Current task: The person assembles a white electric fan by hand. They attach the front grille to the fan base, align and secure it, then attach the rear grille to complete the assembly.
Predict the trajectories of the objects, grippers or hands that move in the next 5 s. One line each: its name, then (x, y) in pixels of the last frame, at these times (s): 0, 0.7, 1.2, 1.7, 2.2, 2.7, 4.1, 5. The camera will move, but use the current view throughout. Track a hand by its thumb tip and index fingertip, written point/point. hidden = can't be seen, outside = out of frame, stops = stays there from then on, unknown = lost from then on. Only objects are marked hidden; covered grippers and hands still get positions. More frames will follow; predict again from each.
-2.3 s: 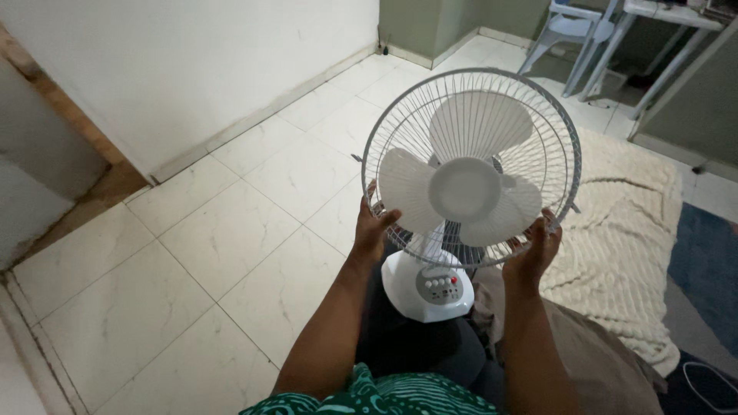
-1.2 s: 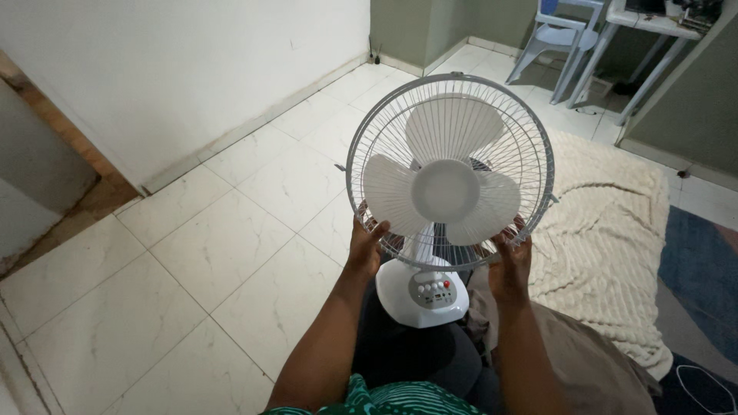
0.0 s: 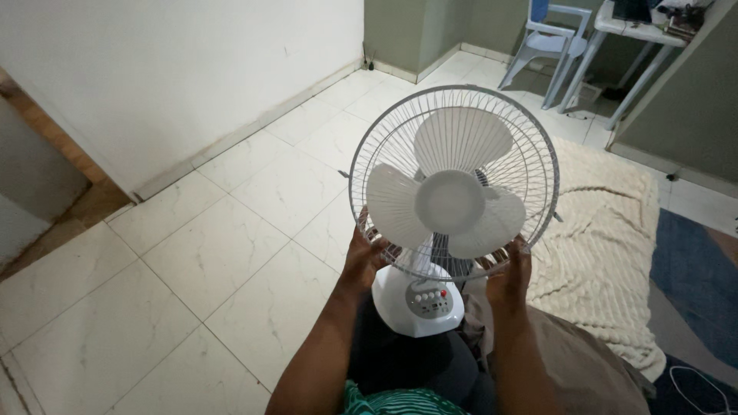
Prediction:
round wire front grille with white center disc: (450, 203) (444, 205) (444, 196) (443, 198) (444, 193) (451, 187) (446, 194) (440, 191)
left hand: (387, 241)/(371, 207) (380, 235)/(371, 205) (387, 223)/(365, 213) (359, 227)/(364, 222) (406, 269)/(418, 268) (415, 270)/(418, 266) (411, 269)/(413, 268) (404, 269)/(410, 265)
right hand: (513, 240)/(507, 225) (510, 249)/(503, 222) (502, 246)/(508, 223) (490, 250)/(507, 231) (491, 249)/(507, 228) (502, 247)/(512, 240) (489, 281)/(485, 280) (479, 283)/(480, 282)

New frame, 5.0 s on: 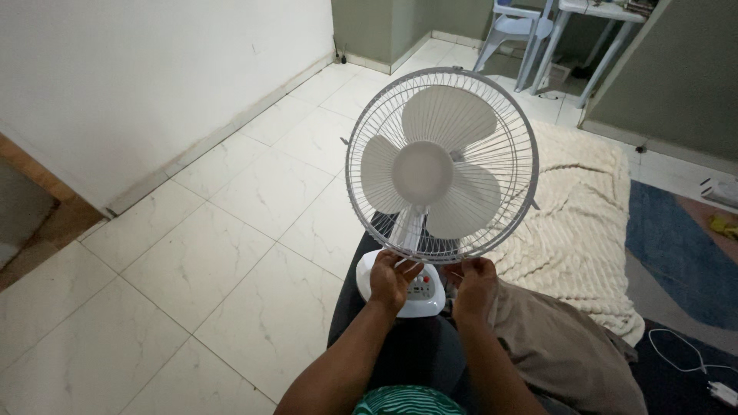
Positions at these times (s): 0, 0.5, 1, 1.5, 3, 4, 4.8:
round wire front grille with white center disc: (422, 173) (427, 177) (429, 181) (411, 185) (702, 330) (441, 196) (440, 186)
left hand: (393, 252)/(399, 248) (396, 257)/(402, 254) (401, 254)/(405, 252) (403, 253)/(405, 254) (398, 247)/(400, 247) (400, 252)/(403, 250) (372, 240)/(411, 243)
right hand: (467, 259)/(467, 258) (480, 257)/(481, 253) (502, 245)/(500, 238) (512, 236)/(508, 228) (566, 231)/(524, 237) (551, 225)/(526, 242) (551, 221)/(531, 228)

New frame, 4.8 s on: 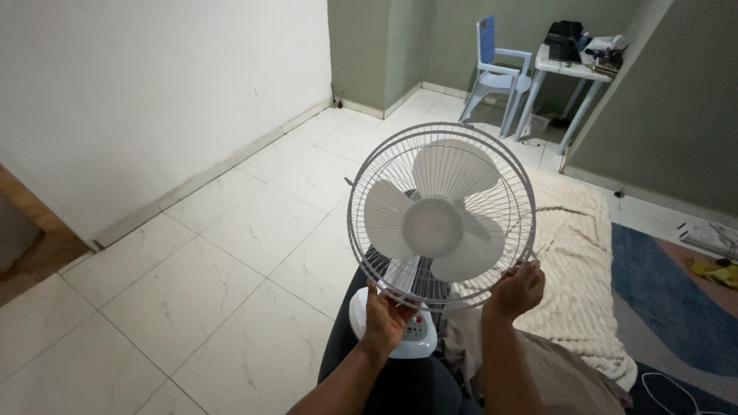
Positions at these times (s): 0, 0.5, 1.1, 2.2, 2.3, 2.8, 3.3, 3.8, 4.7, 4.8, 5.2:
left hand: (367, 280)/(405, 283) (369, 280)/(398, 280) (361, 281)/(396, 284) (364, 280)/(390, 286) (365, 279)/(392, 286) (364, 276)/(382, 282) (369, 279)/(389, 284) (375, 285)/(396, 284) (350, 284)/(361, 284) (343, 267)/(351, 266) (330, 232)/(333, 234)
right hand: (539, 262)/(520, 269) (542, 264)/(528, 273) (529, 259)/(524, 264) (534, 257)/(525, 271) (535, 257)/(524, 273) (534, 264)/(524, 268) (539, 251)/(530, 249) (535, 235)/(526, 228) (520, 221)/(509, 215) stops

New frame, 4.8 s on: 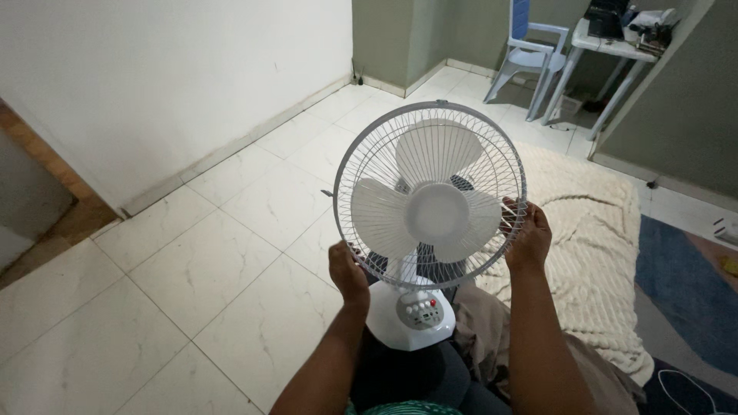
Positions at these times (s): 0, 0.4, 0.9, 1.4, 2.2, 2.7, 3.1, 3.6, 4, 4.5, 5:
left hand: (342, 245)/(350, 245) (330, 210)/(334, 211) (332, 189)/(327, 187) (329, 187)/(331, 196) (328, 192)/(337, 199) (329, 188)/(338, 205) (327, 190)/(332, 208) (329, 192)/(335, 204) (330, 192)/(337, 206) (333, 193)/(338, 211) (331, 196)/(337, 198)
right hand: (530, 208)/(521, 201) (529, 207)/(518, 202) (531, 207)/(518, 204) (532, 206)/(514, 206) (531, 212)/(517, 209) (532, 214)/(517, 213) (521, 240)/(503, 234) (511, 249)/(497, 241) (518, 242)/(504, 249) (538, 254)/(510, 251) (510, 254)/(494, 249)

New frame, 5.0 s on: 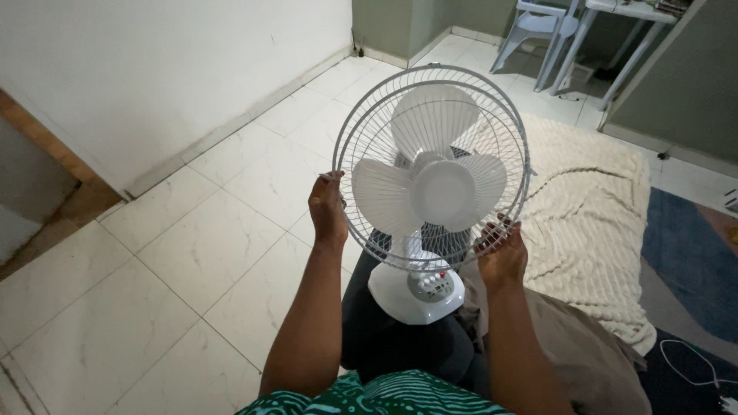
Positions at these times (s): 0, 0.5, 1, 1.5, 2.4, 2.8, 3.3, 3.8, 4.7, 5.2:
white electric table fan: (429, 195) (434, 199) (438, 199) (441, 207) (430, 201) (431, 202) (431, 200) (430, 198) (437, 200) (441, 199)
round wire front grille with white center disc: (442, 193) (447, 202) (452, 206) (445, 209) (528, 207) (611, 164) (718, 192) (567, 351) (550, 348) (550, 348)
left hand: (335, 174)/(341, 176) (338, 176)/(348, 177) (339, 176)/(353, 181) (334, 175)/(353, 183) (329, 170)/(349, 178) (330, 172)/(349, 179) (330, 174)/(347, 182) (333, 178)/(347, 185) (339, 186)/(351, 190) (345, 177)/(358, 183)
right hand: (518, 229)/(502, 224) (529, 237)/(511, 236) (546, 221)/(526, 225) (554, 213)/(545, 219) (598, 227)/(586, 235) (616, 252)/(576, 244) (706, 276)/(671, 267) (508, 323)/(509, 330) (521, 286)/(532, 280) (438, 188)/(459, 179)

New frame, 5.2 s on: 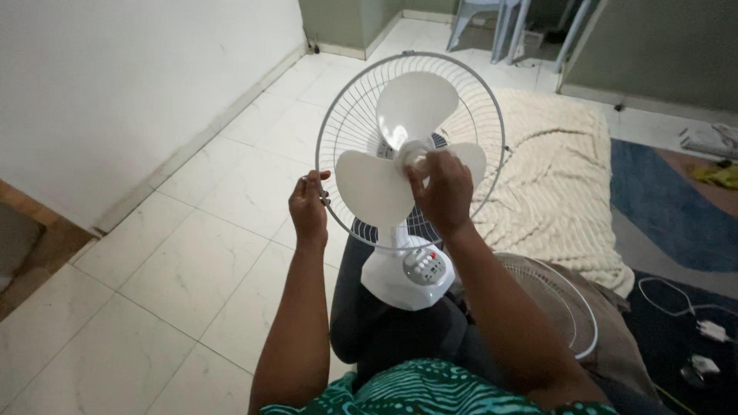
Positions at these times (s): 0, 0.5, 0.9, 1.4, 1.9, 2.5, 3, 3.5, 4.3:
left hand: (311, 171)/(325, 175) (367, 208)/(357, 205) (431, 316)/(435, 276) (414, 309)/(428, 264) (412, 313)/(428, 270) (411, 306)/(426, 279) (411, 308)/(430, 275) stops
right hand: (405, 169)/(424, 157) (400, 164)/(416, 164) (398, 160)/(414, 157) (412, 162)/(413, 146) (404, 168)/(405, 162) (410, 161)/(423, 141) (424, 186)/(399, 176) (413, 162)/(439, 139) (426, 177)/(403, 163)

